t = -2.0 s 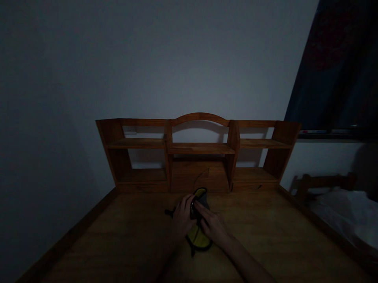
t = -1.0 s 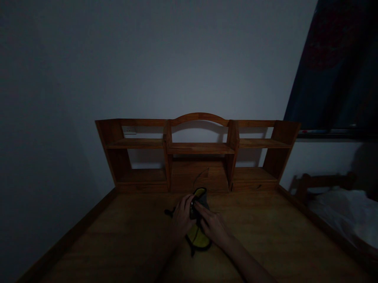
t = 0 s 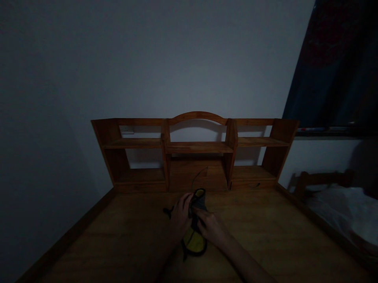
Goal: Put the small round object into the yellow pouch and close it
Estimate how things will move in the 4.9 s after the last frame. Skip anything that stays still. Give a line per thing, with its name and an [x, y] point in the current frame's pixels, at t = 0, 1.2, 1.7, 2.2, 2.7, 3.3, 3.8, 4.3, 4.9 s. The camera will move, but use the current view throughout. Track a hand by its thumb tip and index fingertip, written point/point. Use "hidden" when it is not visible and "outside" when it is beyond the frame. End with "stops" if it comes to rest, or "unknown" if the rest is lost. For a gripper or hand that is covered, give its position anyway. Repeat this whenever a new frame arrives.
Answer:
right hand: [201, 223]/[191, 209] [201, 223]/[191, 209] [201, 223]/[191, 209] [203, 223]/[191, 209] [200, 224]/[191, 214] [192, 223]/[191, 214] [194, 220]/[192, 220] [200, 221]/[194, 215] [198, 221]/[193, 213]

